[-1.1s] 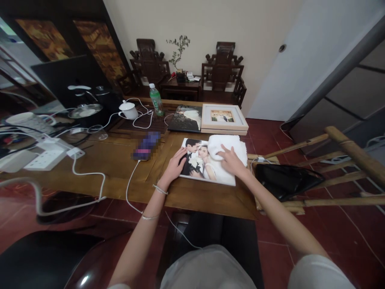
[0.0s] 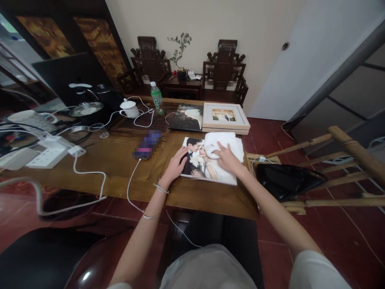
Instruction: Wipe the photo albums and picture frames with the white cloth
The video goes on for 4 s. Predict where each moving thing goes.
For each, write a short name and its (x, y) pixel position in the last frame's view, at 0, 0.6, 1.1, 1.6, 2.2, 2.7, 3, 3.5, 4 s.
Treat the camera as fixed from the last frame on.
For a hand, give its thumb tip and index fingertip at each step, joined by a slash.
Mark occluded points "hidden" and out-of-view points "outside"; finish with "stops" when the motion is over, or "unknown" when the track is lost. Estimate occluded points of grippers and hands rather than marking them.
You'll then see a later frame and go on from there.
white cloth: (224, 147) (222, 173) (221, 142) (218, 175) (216, 145) (217, 154) (215, 178) (214, 145) (212, 163)
right hand: (223, 159)/(211, 154) (223, 192)/(208, 189) (220, 153)/(208, 148) (218, 194)/(203, 191) (212, 157)/(202, 152) (213, 167)/(202, 162) (214, 198)/(200, 195) (208, 155)/(199, 151) (207, 179)/(196, 176)

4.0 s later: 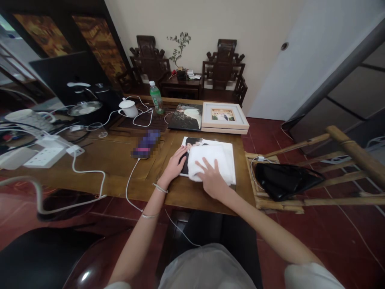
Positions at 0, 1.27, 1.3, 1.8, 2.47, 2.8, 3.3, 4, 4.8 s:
white cloth: (211, 162) (206, 172) (208, 175) (227, 149) (199, 137) (227, 141) (229, 176) (229, 143) (225, 156)
right hand: (206, 179)/(195, 176) (208, 192)/(194, 194) (211, 193)/(197, 195) (225, 163)/(214, 157) (196, 147)/(186, 145) (226, 152)/(215, 146) (230, 197)/(215, 193) (227, 155)/(216, 149) (225, 172)/(212, 168)

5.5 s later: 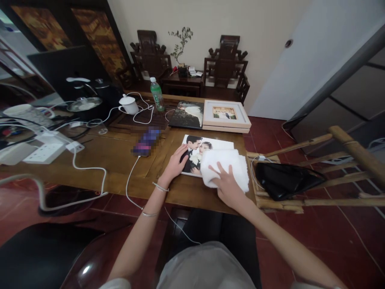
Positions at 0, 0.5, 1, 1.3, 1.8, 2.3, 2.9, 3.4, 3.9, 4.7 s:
white cloth: (224, 169) (221, 152) (204, 160) (216, 150) (245, 155) (266, 158) (235, 165) (232, 161) (230, 156) (228, 140)
wedding photo plaque with gold stand: (208, 158) (209, 158) (206, 160) (211, 146) (219, 141) (207, 152) (202, 157) (204, 158) stops
right hand: (223, 187)/(208, 183) (214, 167)/(205, 162) (192, 179)/(191, 179) (207, 169)/(208, 175) (225, 153)/(240, 149) (251, 165)/(260, 164) (232, 182)/(220, 178) (232, 177)/(217, 172) (228, 172)/(213, 167) (226, 150)/(214, 146)

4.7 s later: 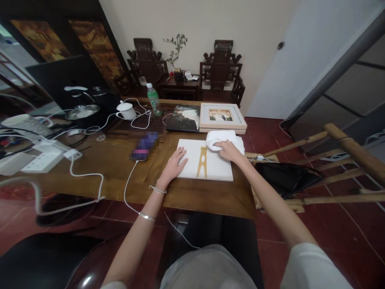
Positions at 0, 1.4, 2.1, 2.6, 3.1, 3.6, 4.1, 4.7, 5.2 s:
white cloth: (225, 141) (231, 169) (229, 148) (231, 175) (218, 146) (216, 169) (212, 146) (210, 161) (210, 148)
right hand: (224, 152)/(211, 148) (233, 187)/(217, 184) (228, 162)/(215, 156) (234, 194)/(217, 192) (213, 157)/(202, 151) (215, 187)/(201, 185) (208, 158)/(197, 155) (208, 177)/(196, 175) (201, 161)/(193, 156)

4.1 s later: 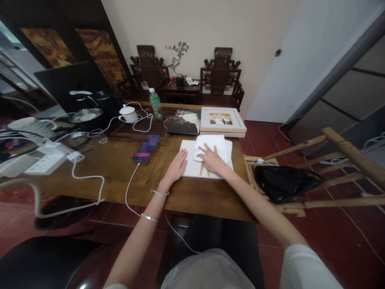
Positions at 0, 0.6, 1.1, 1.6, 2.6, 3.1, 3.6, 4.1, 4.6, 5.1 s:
white cloth: (212, 149) (211, 164) (210, 150) (208, 166) (203, 160) (192, 142) (228, 145) (233, 171) (227, 146) (232, 177)
right hand: (209, 160)/(198, 158) (208, 179)/(196, 178) (202, 163)/(194, 159) (206, 181)/(193, 180) (204, 172)/(195, 172) (186, 149)/(179, 147) (223, 153)/(213, 150) (235, 188)/(220, 187) (225, 157)/(215, 153) (235, 196)/(221, 195)

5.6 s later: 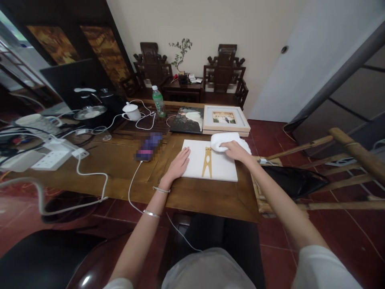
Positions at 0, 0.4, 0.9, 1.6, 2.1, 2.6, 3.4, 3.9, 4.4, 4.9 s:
white cloth: (230, 143) (230, 146) (236, 177) (231, 152) (231, 161) (215, 153) (215, 147) (214, 177) (215, 149) (201, 164)
left hand: (189, 159)/(192, 150) (189, 159)/(192, 150) (189, 159)/(192, 150) (189, 159)/(192, 150) (189, 158)/(191, 151) (189, 158)/(191, 151) (189, 158)/(192, 150) (189, 159)/(192, 150) (190, 158)/(192, 150) (182, 150)/(185, 144)
right hand: (230, 152)/(218, 150) (230, 155)/(219, 154) (241, 195)/(225, 196) (232, 166)/(220, 162) (232, 176)/(217, 172) (209, 167)/(199, 163) (211, 159)/(199, 155) (210, 195)/(199, 193) (209, 160)/(199, 156) (199, 179)/(189, 181)

